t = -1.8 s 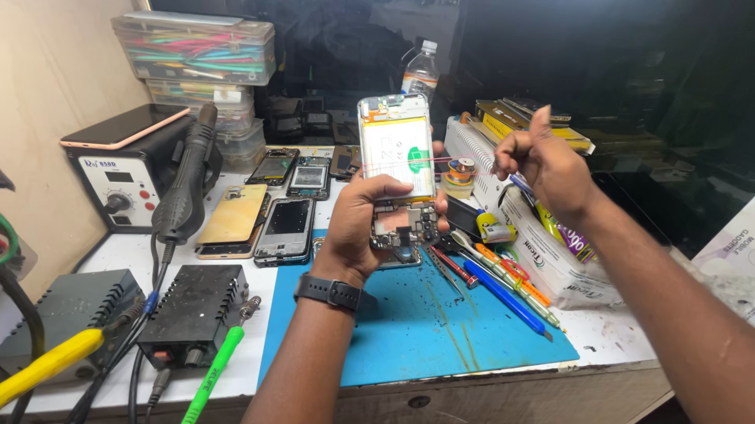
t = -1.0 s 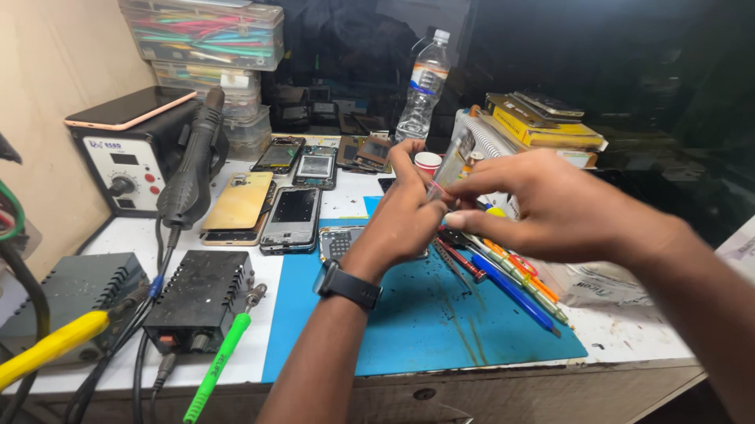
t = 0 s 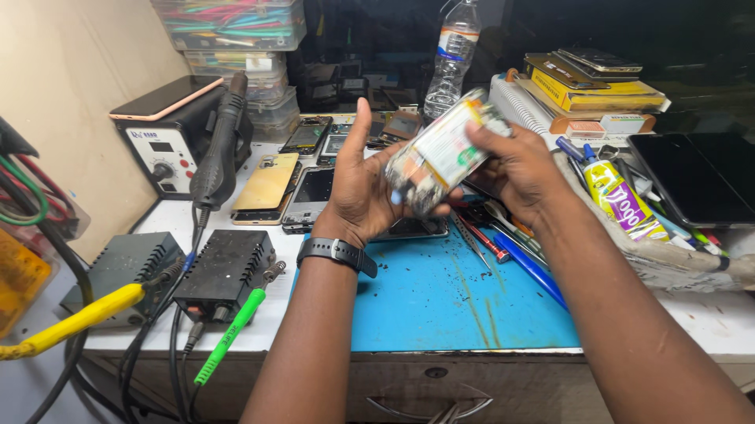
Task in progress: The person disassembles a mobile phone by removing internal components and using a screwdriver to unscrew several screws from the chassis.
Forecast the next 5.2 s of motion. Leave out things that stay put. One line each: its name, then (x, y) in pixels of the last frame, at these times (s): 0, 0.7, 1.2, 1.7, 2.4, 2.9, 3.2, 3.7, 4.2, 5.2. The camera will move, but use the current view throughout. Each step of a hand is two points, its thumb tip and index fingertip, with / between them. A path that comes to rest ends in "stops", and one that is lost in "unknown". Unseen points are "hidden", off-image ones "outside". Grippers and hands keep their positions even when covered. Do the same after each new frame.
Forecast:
opened smartphone with white battery: (446, 151) (454, 133) (450, 130) (375, 96) (378, 101) (381, 109) (383, 111) (406, 181) (430, 151) (460, 124)
thin red rubber band: (454, 144) (460, 129) (457, 126) (379, 88) (384, 93) (387, 100) hidden hidden hidden (462, 135)
left hand: (358, 102)/(452, 138) (404, 125)/(420, 141) (411, 133)/(421, 139) (340, 117)/(348, 115) (341, 121)/(353, 117) (346, 123)/(355, 122) (348, 125)/(358, 125) (386, 138)/(389, 140) (345, 108)/(365, 126) (540, 357)/(446, 279)
right hand: (471, 128)/(468, 126) (481, 120)/(480, 119) (482, 123)/(481, 122) (392, 400)/(370, 313) (449, 358)/(448, 267) (445, 375)/(391, 322) (387, 361)/(348, 310) (449, 130)/(432, 144) (437, 164)/(428, 148) (462, 139)/(455, 124)

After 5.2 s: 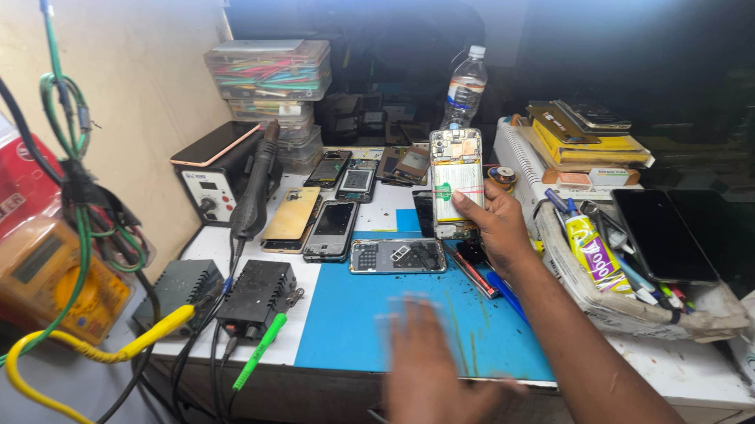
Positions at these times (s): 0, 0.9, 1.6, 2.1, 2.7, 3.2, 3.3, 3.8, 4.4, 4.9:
opened smartphone with white battery: (457, 184) (442, 187) (478, 193) (438, 211) (413, 215) stops
thin red rubber band: (458, 192) (443, 192) (480, 196) (440, 214) (415, 219) stops
left hand: (508, 380)/(438, 309) (490, 387)/(451, 330) (455, 306)/(417, 265) (425, 183)/(434, 200) (416, 179)/(422, 183) (421, 184)/(426, 183) stops
right hand: (456, 197)/(453, 182) (452, 191)/(437, 178) (509, 160)/(460, 202) (460, 189)/(420, 228) (440, 210)/(432, 210) stops

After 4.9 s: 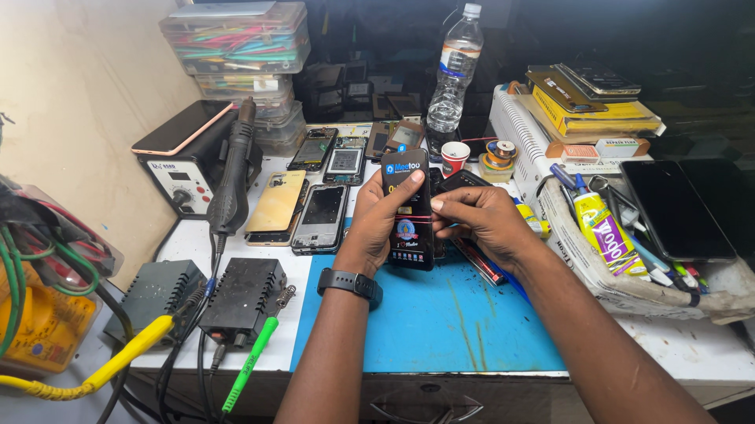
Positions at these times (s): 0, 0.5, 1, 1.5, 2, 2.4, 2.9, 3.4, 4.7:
opened smartphone with white battery: (407, 211) (408, 211) (408, 210) (407, 210) (406, 211) (407, 210) (401, 201) (403, 194) (440, 195)
thin red rubber band: (412, 218) (411, 218) (411, 216) (411, 217) (410, 218) (411, 217) (404, 205) (407, 200) hidden
left hand: (417, 174)/(417, 170) (418, 176)/(419, 170) (417, 174)/(418, 171) (417, 174)/(417, 172) (416, 174)/(418, 171) (417, 174)/(419, 171) (380, 157)/(397, 157) (384, 161)/(396, 158) (362, 156)/(381, 161)

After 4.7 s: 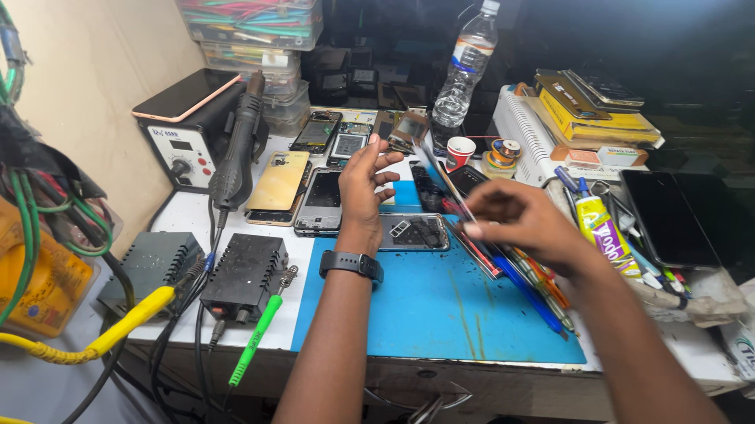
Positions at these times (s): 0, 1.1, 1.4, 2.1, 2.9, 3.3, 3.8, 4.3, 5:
opened smartphone with white battery: (448, 184) (426, 302) stops
black motherboard cover plate: hidden (467, 224) (467, 224) (467, 224) (467, 224) (467, 226) (480, 197) (468, 220) (390, 296)
left hand: (373, 139)/(390, 145) (413, 333)/(387, 264) (413, 332)/(387, 268) (414, 332)/(393, 275) (418, 331)/(394, 274) (420, 331)/(395, 273) (418, 334)/(391, 277) (365, 271)/(363, 260) (354, 274)/(360, 257)
right hand: (470, 235)/(468, 212) (450, 343)/(443, 302) (444, 270)/(439, 249) (423, 197)/(408, 198) (446, 157)/(445, 143) (482, 242)/(476, 222) (501, 190)/(507, 185) (481, 199)/(484, 202) (392, 280)/(391, 268)

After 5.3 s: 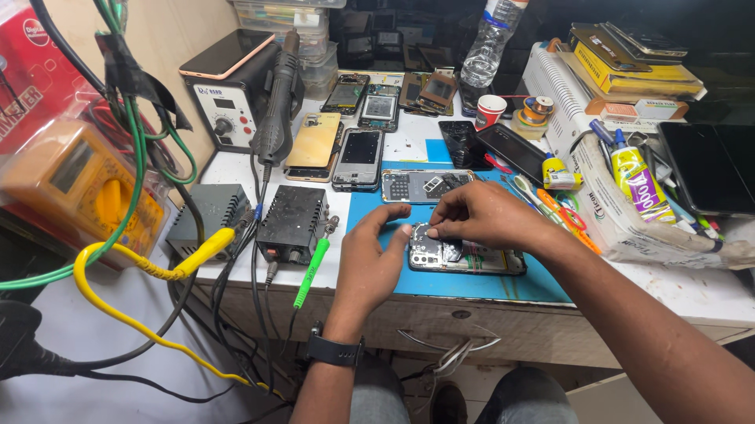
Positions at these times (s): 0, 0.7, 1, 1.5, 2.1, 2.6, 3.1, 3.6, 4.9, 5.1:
red precision screwdriver: (506, 204) (506, 204) (506, 204) (506, 204) (506, 204) (518, 146) (498, 154) (447, 185) (447, 197) (446, 225)
left hand: (411, 229)/(405, 210) (435, 260)/(420, 219) (434, 261)/(419, 223) (431, 263)/(420, 228) stops
right hand: (434, 237)/(435, 227) (429, 237)/(434, 226) (445, 229)/(442, 219) (481, 225)/(460, 215) (516, 204)/(518, 201) (532, 167)/(538, 163) (512, 127)/(499, 132) (448, 196)/(443, 184) (447, 211)/(446, 199) (454, 236)/(448, 229)

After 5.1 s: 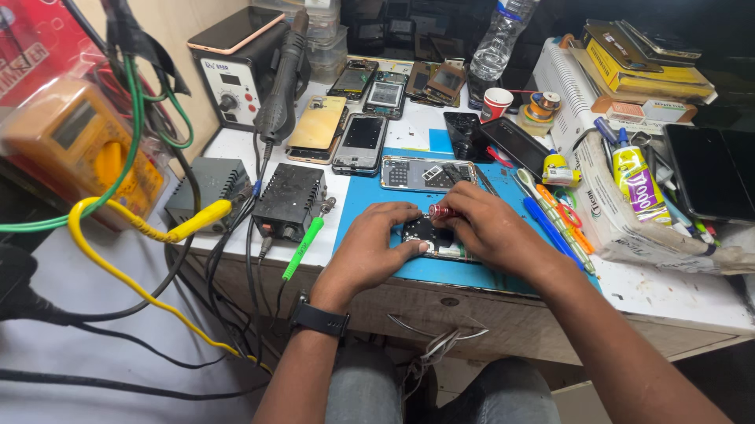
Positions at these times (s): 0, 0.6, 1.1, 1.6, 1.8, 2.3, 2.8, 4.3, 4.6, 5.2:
red precision screwdriver: (439, 212) (424, 214) (427, 209) (423, 219) (426, 208) (452, 194) (441, 200) (440, 197) (422, 193) (420, 190)
right hand: (447, 224)/(441, 217) (433, 225)/(425, 215) (431, 216)/(426, 210) (434, 225)/(423, 214) (436, 216)/(429, 207) (445, 186)/(483, 162) (428, 198)/(459, 172) (429, 194)/(457, 168) (417, 202)/(434, 161) (412, 206)/(430, 158)

